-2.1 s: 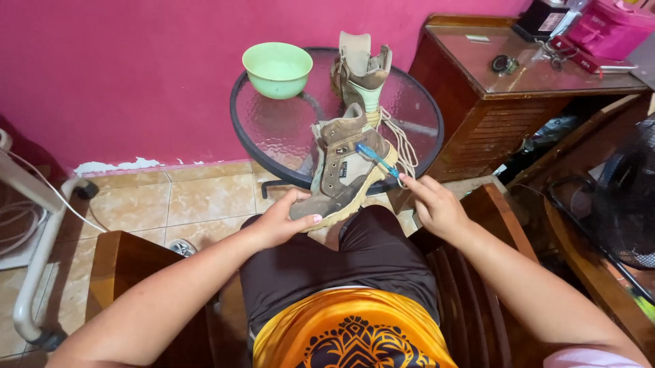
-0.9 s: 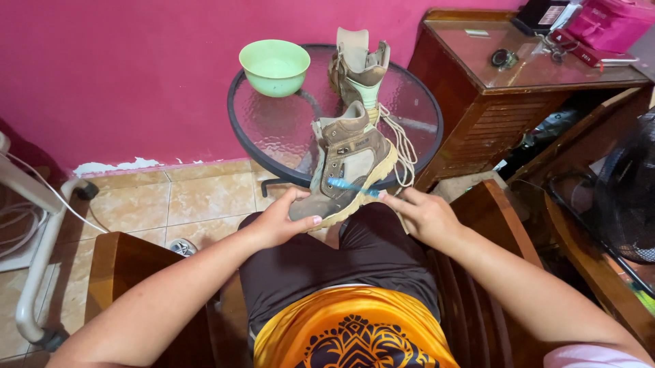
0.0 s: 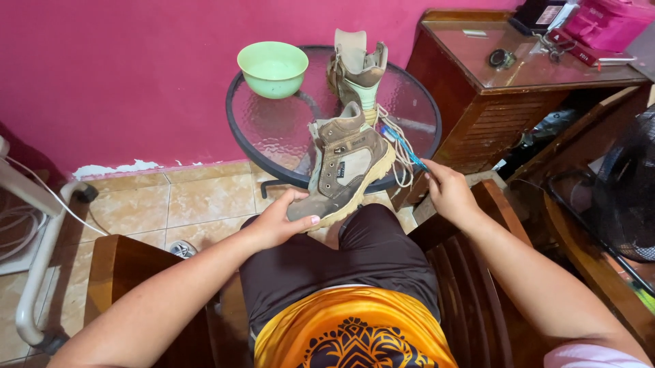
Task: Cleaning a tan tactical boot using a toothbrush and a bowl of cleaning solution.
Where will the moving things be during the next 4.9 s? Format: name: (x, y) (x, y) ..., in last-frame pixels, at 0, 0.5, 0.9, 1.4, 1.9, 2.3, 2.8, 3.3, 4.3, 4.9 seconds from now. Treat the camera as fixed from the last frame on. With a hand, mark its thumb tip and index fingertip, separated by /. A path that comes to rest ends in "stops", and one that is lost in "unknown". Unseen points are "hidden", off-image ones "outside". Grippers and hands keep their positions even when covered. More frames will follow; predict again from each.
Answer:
blue toothbrush: (405, 148) (405, 153) (397, 152) (397, 149) (401, 143) (401, 143) (385, 162) (365, 185) (397, 150) (397, 156)
right hand: (426, 176)/(420, 161) (422, 181)/(417, 169) (421, 183)/(411, 164) (425, 182)/(411, 163) (433, 178)/(417, 159) (433, 180)/(418, 160) (422, 188)/(404, 173) (408, 203)/(391, 190) (431, 181)/(419, 163) (429, 182)/(416, 165)

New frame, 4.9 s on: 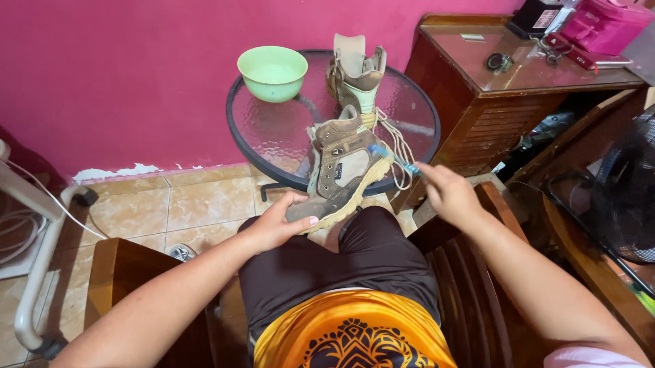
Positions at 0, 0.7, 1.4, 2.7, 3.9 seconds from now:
blue toothbrush: (396, 159) (401, 156) (401, 158) (392, 167) (387, 172)
right hand: (428, 185)/(415, 168) (430, 178)/(421, 166) (425, 182)/(417, 169) (419, 190)/(409, 179) (415, 194)/(406, 183)

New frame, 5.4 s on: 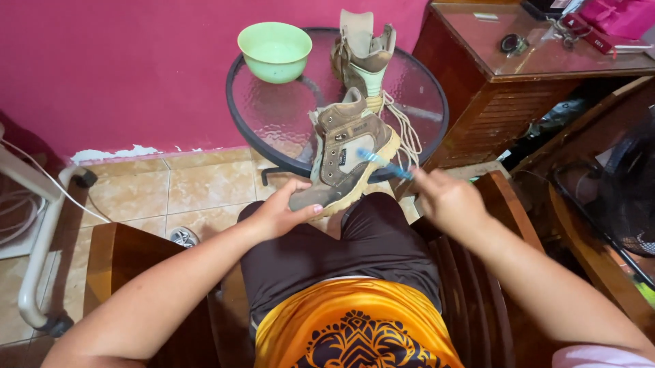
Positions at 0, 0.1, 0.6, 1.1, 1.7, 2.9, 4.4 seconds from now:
blue toothbrush: (387, 165) (360, 197) (390, 163) (408, 145) (391, 156) (372, 178) (368, 181)
right hand: (422, 192)/(412, 175) (402, 217)/(389, 202) (421, 187)/(411, 173) (430, 175)/(427, 163) (416, 182)/(409, 171) (411, 198)/(397, 185) (406, 203)/(393, 187)

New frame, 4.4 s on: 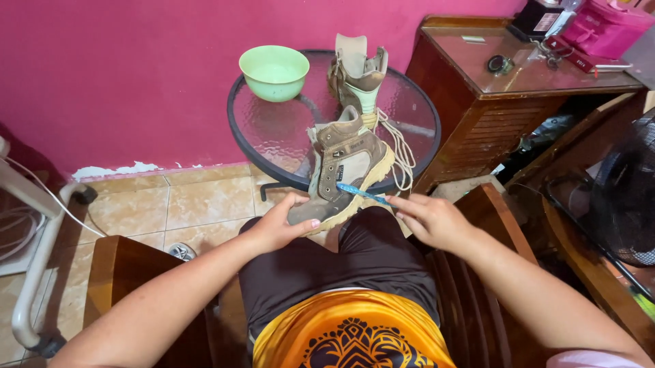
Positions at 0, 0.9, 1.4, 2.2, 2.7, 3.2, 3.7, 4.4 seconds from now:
blue toothbrush: (364, 194) (403, 159) (399, 164) (382, 180) (407, 158) (391, 170) (367, 199) (370, 195)
right hand: (402, 215)/(388, 200) (430, 182)/(423, 169) (426, 183)/(421, 173) (411, 201)/(405, 193) (430, 181)/(426, 171) (421, 188)/(414, 179) (400, 209)/(394, 199) (403, 204)/(393, 197)

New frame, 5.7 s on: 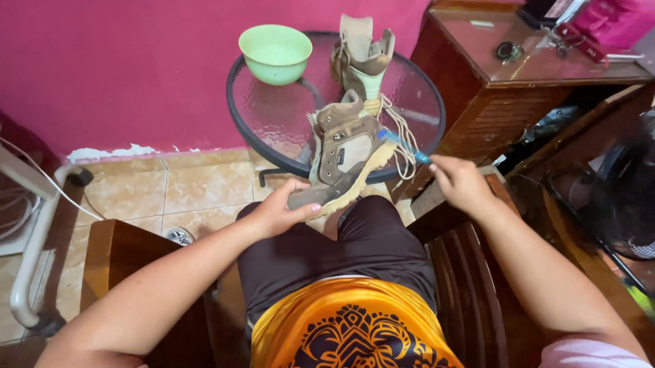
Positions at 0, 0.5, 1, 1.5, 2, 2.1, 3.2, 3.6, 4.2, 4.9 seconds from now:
blue toothbrush: (405, 147) (359, 194) (374, 174) (390, 156) (354, 199) (364, 189) (363, 179) (365, 175) (350, 190) (371, 172)
right hand: (433, 169)/(426, 160) (396, 207)/(388, 200) (405, 199)/(397, 190) (418, 177)/(413, 168) (392, 210)/(385, 200) (399, 202)/(391, 192) (399, 195)/(391, 186) (394, 197)/(390, 186) (385, 207)/(382, 195) (407, 191)/(398, 178)

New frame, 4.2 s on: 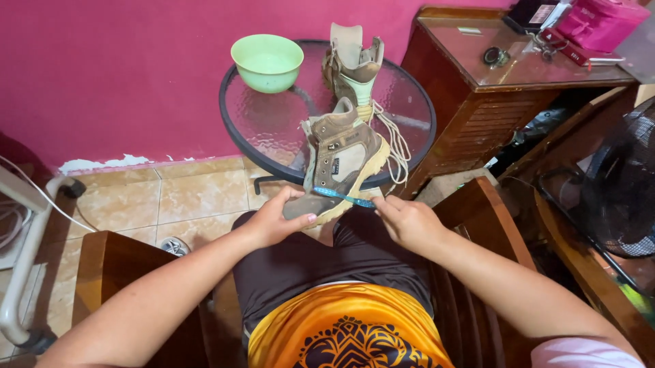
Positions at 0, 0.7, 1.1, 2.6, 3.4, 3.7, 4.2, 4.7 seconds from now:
blue toothbrush: (345, 197) (365, 179) (360, 183) (386, 163) (386, 163) (373, 175) (352, 193) (350, 194)
right hand: (380, 214)/(376, 202) (401, 198)/(392, 185) (393, 204)/(388, 195) (414, 185)/(410, 175) (411, 187)/(406, 177) (405, 190)/(399, 183) (387, 208)/(380, 198) (384, 213)/(378, 204)

